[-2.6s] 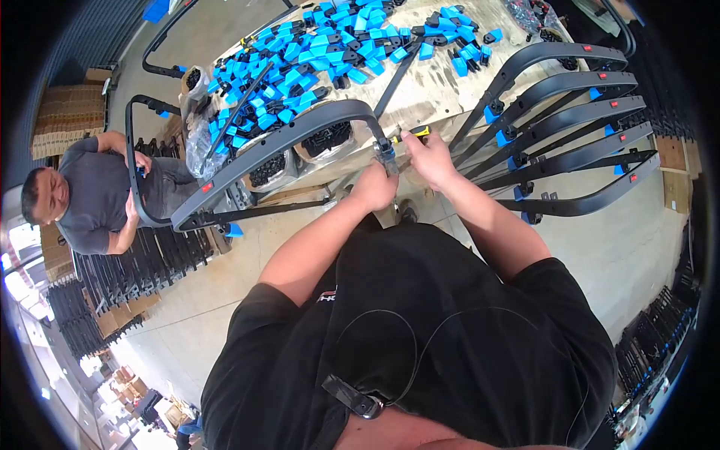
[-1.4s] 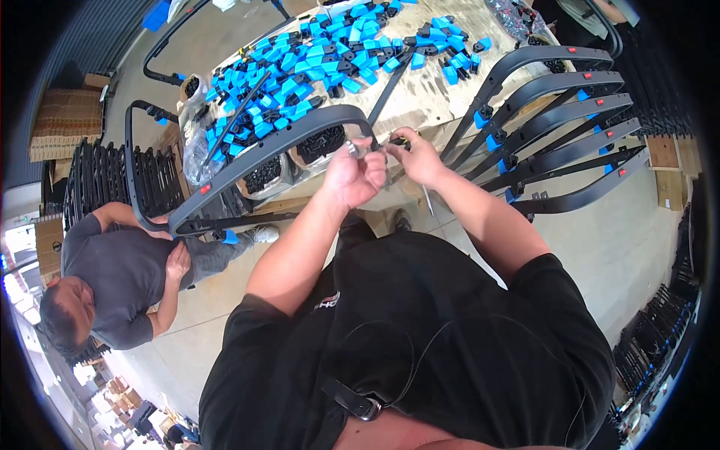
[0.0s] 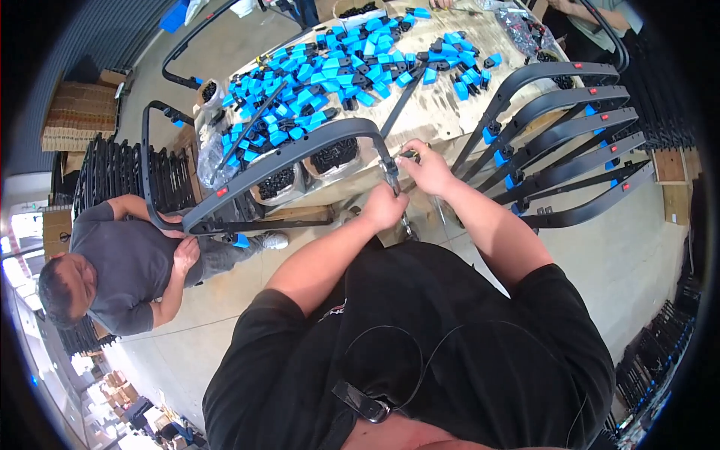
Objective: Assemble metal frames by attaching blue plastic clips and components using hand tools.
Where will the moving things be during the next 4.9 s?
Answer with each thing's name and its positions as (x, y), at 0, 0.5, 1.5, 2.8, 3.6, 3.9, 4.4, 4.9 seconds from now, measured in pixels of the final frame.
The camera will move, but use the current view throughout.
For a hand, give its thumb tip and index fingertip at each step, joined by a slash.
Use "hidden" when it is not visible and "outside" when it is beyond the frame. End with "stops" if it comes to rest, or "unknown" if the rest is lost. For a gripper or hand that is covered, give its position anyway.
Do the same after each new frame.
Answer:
black U-shaped metal frame with blue clips: (281, 159) (281, 159) (281, 159) (288, 160) (288, 157) (279, 164) (272, 171) (267, 179)
silver ratchet wrench: (393, 182) (396, 185) (319, 181) hidden hidden hidden (320, 189) (320, 189)
yellow and black T-handle hex key: (412, 155) (420, 153) (420, 151) (439, 173) (333, 152) stops
left hand: (403, 196)/(400, 197) (405, 194)/(399, 194) (335, 181)/(333, 177) (252, 224)/(245, 224) (250, 223)/(243, 225) (250, 222)/(245, 224) (252, 231)/(256, 243) (256, 234)/(256, 241)
right hand: (401, 162)/(408, 154) (413, 166)/(420, 154) (420, 168)/(418, 167) (438, 189)/(444, 182) (400, 188)/(417, 186) (392, 163)/(411, 158) (390, 172)/(396, 174) (385, 172)/(398, 178)

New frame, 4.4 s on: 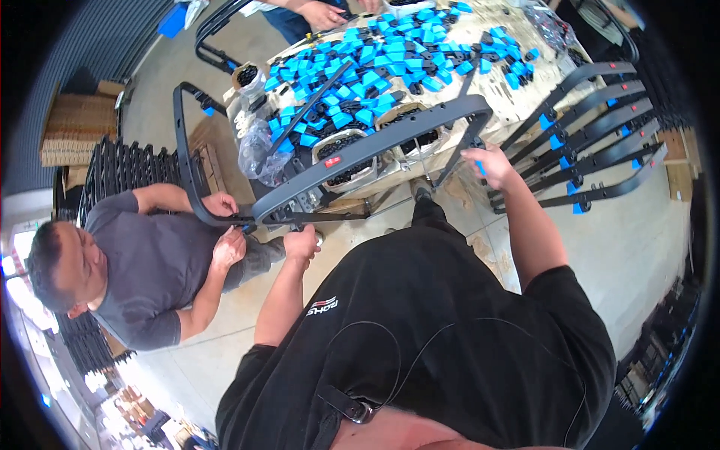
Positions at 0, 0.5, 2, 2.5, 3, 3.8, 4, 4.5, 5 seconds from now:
black U-shaped metal frame with blue clips: (366, 148) (366, 156) (374, 161) (359, 149) (356, 144) (349, 145) stops
silver ratchet wrench: (425, 177) (425, 177) (425, 177) (425, 177) (400, 157) (338, 244) (307, 272) (327, 248) (346, 255)
yellow and black T-handle hex key: (414, 142) (414, 142) (414, 142) (414, 142) (386, 178) (335, 247) (310, 260) (277, 237) (282, 233)
left hand: (312, 225)/(316, 238) (319, 228)/(318, 235) (313, 233)/(313, 238) (312, 220)/(310, 226) (313, 219)/(292, 219) (313, 239)/(301, 233) (302, 244)/(306, 234) (285, 228)/(286, 229) (287, 225)/(290, 229)
right hand: (466, 154)/(470, 157) (470, 153)/(478, 159) (460, 151)/(473, 144) (440, 180)/(451, 170) (401, 153)/(411, 142) (361, 251)/(365, 240) (335, 274)/(332, 262) (340, 250)/(351, 249) (354, 256)/(360, 255)

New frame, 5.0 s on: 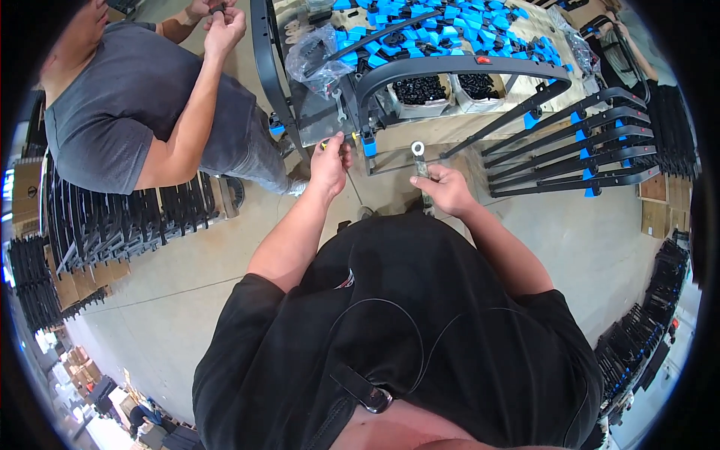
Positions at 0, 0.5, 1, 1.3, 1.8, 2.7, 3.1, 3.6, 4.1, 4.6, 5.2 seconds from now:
silver ratchet wrench: (423, 172) (418, 172) (386, 153) (385, 155) (384, 156) (379, 157) (379, 155) (378, 148) (454, 173) (459, 140) (484, 106)
yellow and black T-handle hex key: (334, 142) (334, 141) (334, 142) (333, 142) (334, 141) (335, 140) (334, 140) (338, 138) (315, 147) (425, 126) (474, 94)
left hand: (340, 135)/(340, 141) (343, 135)/(340, 140) (344, 135)/(341, 143) (344, 135)/(340, 143) (344, 136)/(340, 142) (344, 136)/(340, 145) (343, 135)/(340, 145) (340, 133)/(336, 143) (309, 137)/(313, 147) (431, 132)/(421, 129) (452, 116)/(448, 120)
right hand: (417, 182)/(421, 183) (422, 163)/(411, 151) (392, 174)/(388, 158) (391, 179)/(388, 161) (387, 180)/(390, 156) (379, 179)/(387, 166) (379, 172)/(386, 163) (378, 170)/(385, 162) (444, 176)/(446, 188) (459, 153)/(456, 147) (477, 113)/(478, 96)

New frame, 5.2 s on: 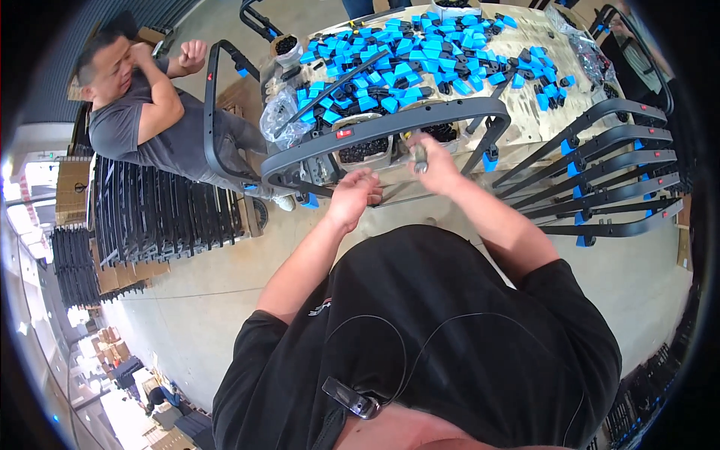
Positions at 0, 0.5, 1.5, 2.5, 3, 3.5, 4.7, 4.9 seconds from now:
black U-shaped metal frame with blue clips: (377, 127) (377, 127) (371, 125) (340, 131) (363, 126) (344, 135) (359, 123) (344, 123)
silver ratchet wrench: (420, 155) (435, 143) (435, 143) (435, 143) (435, 143) (435, 143) (434, 137) (393, 192)
yellow and black T-handle hex key: (407, 144) (411, 137) (411, 137) hidden hidden hidden (426, 131) (370, 167)
left hand: (374, 174)/(376, 177) (316, 206)/(308, 209) (313, 187)/(319, 197) (296, 193)/(300, 200) (320, 215)/(303, 207) (312, 196)/(304, 183) (315, 201)/(298, 195) (318, 218)/(312, 214)
right hand: (409, 165)/(410, 145) (440, 168)/(449, 149) (398, 89)/(415, 84) (364, 98)/(389, 98) (365, 94)/(389, 90) (365, 102)/(398, 110) (433, 148)/(432, 139) (393, 200)/(386, 189)

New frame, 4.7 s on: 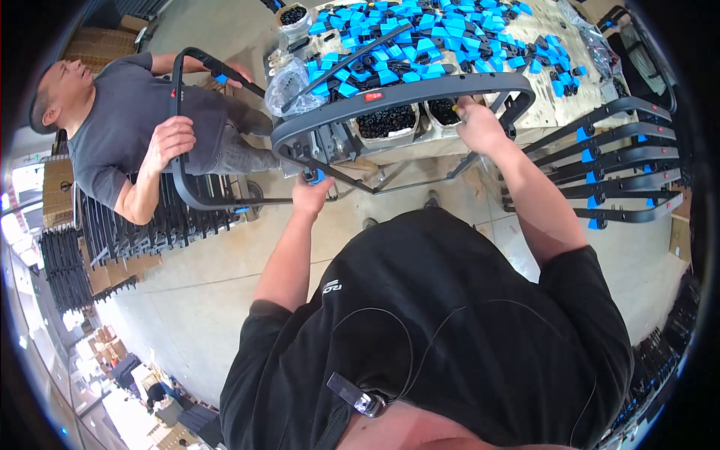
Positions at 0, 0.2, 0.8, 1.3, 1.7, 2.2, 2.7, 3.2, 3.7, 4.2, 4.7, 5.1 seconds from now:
silver ratchet wrench: (464, 116) (428, 172) (373, 204) (350, 194) (354, 194) (339, 193) (338, 196) (336, 194) (330, 190) (332, 190) (326, 192) (317, 202)
yellow and black T-handle hex key: (456, 109) (406, 142) (302, 183) (296, 182) (295, 180) (294, 175) (296, 175) (299, 174) (296, 176) stops
left hand: (332, 180)/(310, 173) (338, 199)/(328, 195) (299, 191)/(298, 185) (295, 181)/(296, 181) (292, 176)/(291, 178) (294, 165)/(283, 169) (296, 170)/(286, 173) stops
right hand: (464, 127)/(462, 118) (430, 179)/(423, 168) (365, 208)/(369, 198) (344, 192)/(347, 193) (348, 194)/(349, 192) (335, 184)/(335, 189) (332, 191)/(334, 191) (331, 199)/(331, 192) (331, 207)/(339, 177) (336, 204)/(340, 170) (317, 210)/(331, 190) (306, 182)/(309, 190)

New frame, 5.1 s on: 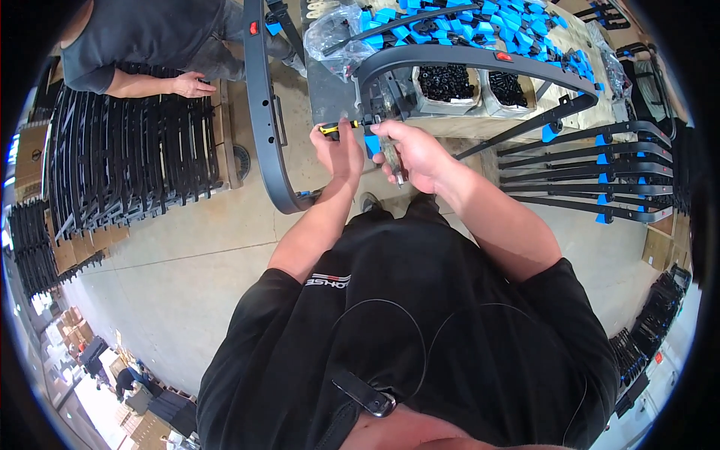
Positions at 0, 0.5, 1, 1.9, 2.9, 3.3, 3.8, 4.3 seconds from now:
black U-shaped metal frame with blue clips: (484, 57) (484, 57) (484, 57) (484, 57) (476, 63) (489, 80) (531, 92) (530, 127)
silver ratchet wrench: (390, 155) (438, 173) (453, 183) (461, 149) (566, 109) stops
yellow and black T-handle hex key: (338, 128) (333, 129) (320, 133) (453, 139) (565, 93) stops
left hand: (343, 121)/(326, 128) (330, 123)/(319, 129) (315, 132)/(306, 138) (389, 175)/(390, 178) (436, 160)/(420, 143) (402, 156)/(364, 144) (441, 156)/(431, 136) (458, 183)/(440, 148)
right hand: (375, 130)/(374, 142) (432, 175)/(435, 176) (446, 189)/(448, 194) (463, 163)/(466, 156) (547, 62)/(552, 77) (580, 90)/(585, 102) (604, 93)/(603, 101) (617, 121)/(608, 118)

